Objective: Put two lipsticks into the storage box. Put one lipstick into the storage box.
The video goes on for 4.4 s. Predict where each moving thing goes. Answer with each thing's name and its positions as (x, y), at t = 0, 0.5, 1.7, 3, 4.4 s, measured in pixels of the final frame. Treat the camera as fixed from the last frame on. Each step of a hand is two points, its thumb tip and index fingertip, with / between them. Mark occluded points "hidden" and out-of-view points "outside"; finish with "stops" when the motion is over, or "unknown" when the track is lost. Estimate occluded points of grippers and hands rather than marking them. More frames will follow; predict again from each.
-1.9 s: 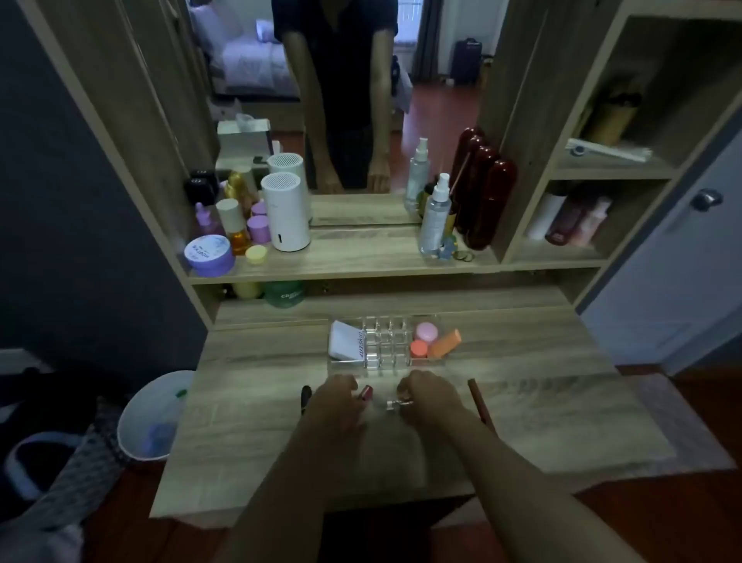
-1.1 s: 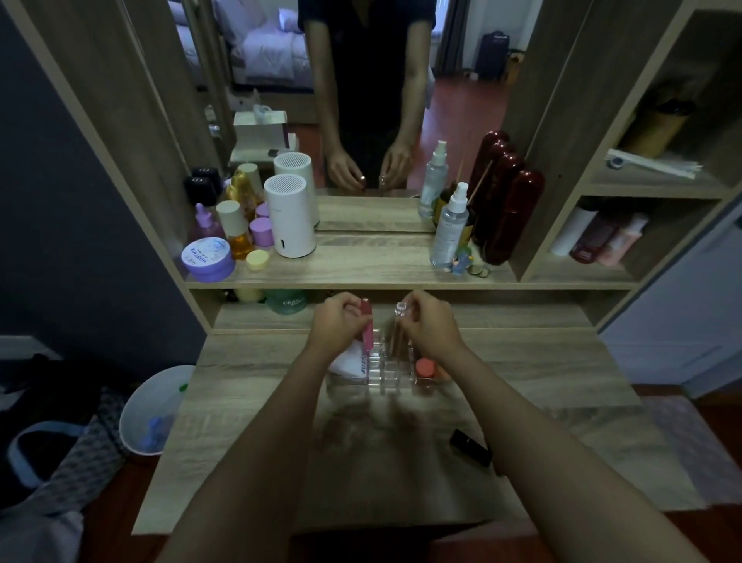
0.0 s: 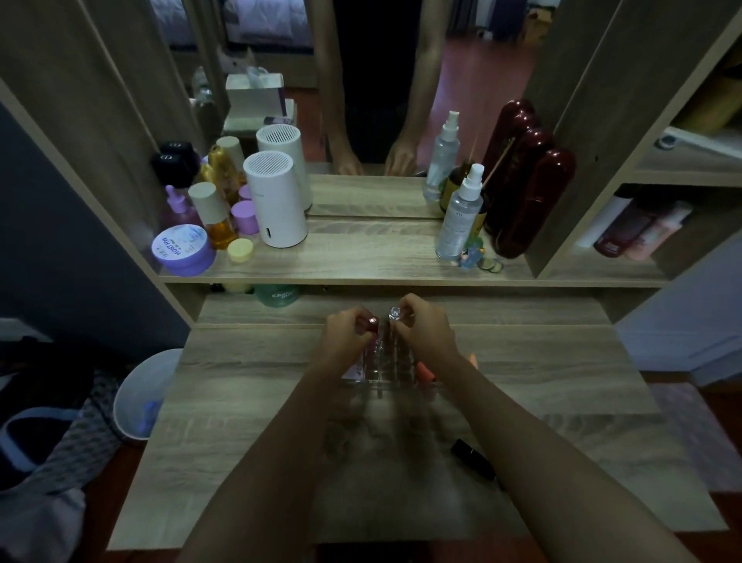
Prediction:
slim red-brown lipstick: (495, 451) (495, 451) (503, 447) (428, 324) (409, 328)
black lipstick: (288, 458) (288, 458) (288, 458) (288, 458) (297, 446)
left hand: (369, 334)/(372, 323) (371, 337)/(371, 322) (319, 345)/(296, 315) (327, 393)/(321, 371) (309, 417)/(291, 411)
right hand: (395, 320)/(396, 313) (411, 331)/(408, 304) (490, 436)/(489, 397) (443, 317)/(435, 309) (444, 316)/(439, 308)

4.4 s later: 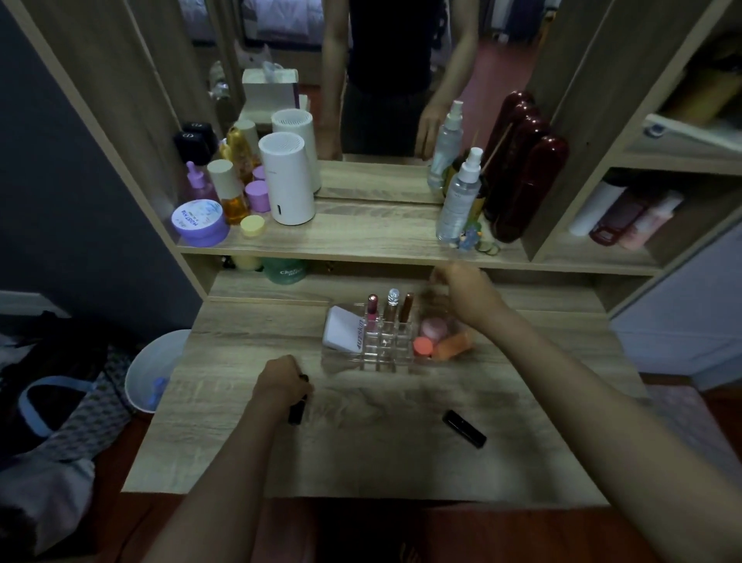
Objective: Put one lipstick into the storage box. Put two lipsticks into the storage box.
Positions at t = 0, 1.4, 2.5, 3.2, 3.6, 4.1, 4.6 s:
black lipstick: (298, 404) (360, 318) (373, 322) (373, 327) (376, 332) stops
black lipstick: (465, 428) (417, 325) (390, 324) (387, 328) stops
left hand: (311, 385)/(294, 380) (359, 316)/(355, 307) (372, 326)/(374, 312) (371, 328)/(371, 316) (371, 321)/(366, 308) (394, 299)/(394, 282) (391, 295)/(391, 282)
right hand: (440, 292)/(436, 285) (416, 333)/(407, 312) (393, 326)/(386, 319) (388, 327)/(380, 319) (411, 305)/(410, 308) (406, 301)/(407, 293) (411, 296)/(409, 290)

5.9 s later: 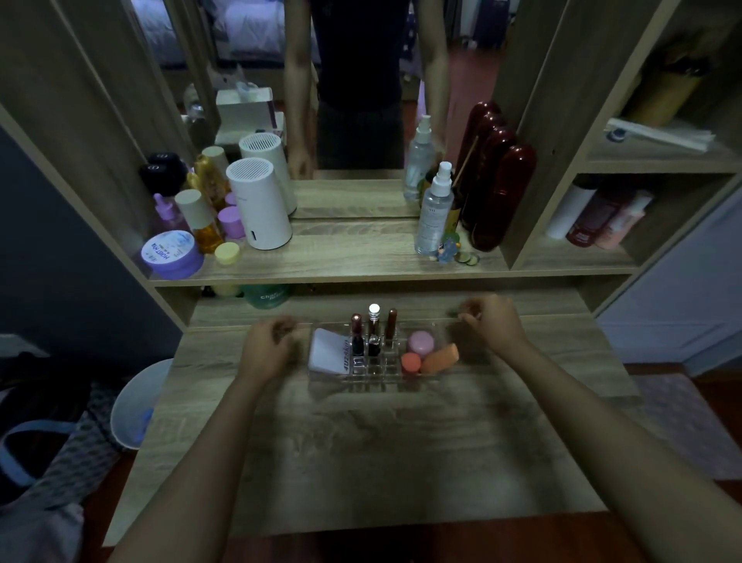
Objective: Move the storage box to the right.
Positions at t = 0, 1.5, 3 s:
clear acrylic storage box: (374, 355) (392, 357) (546, 351)
left hand: (288, 335)/(288, 319) (330, 373)/(332, 375) (482, 369)/(487, 370)
right hand: (463, 316)/(463, 313) (468, 377)/(460, 381) (616, 359)/(606, 368)

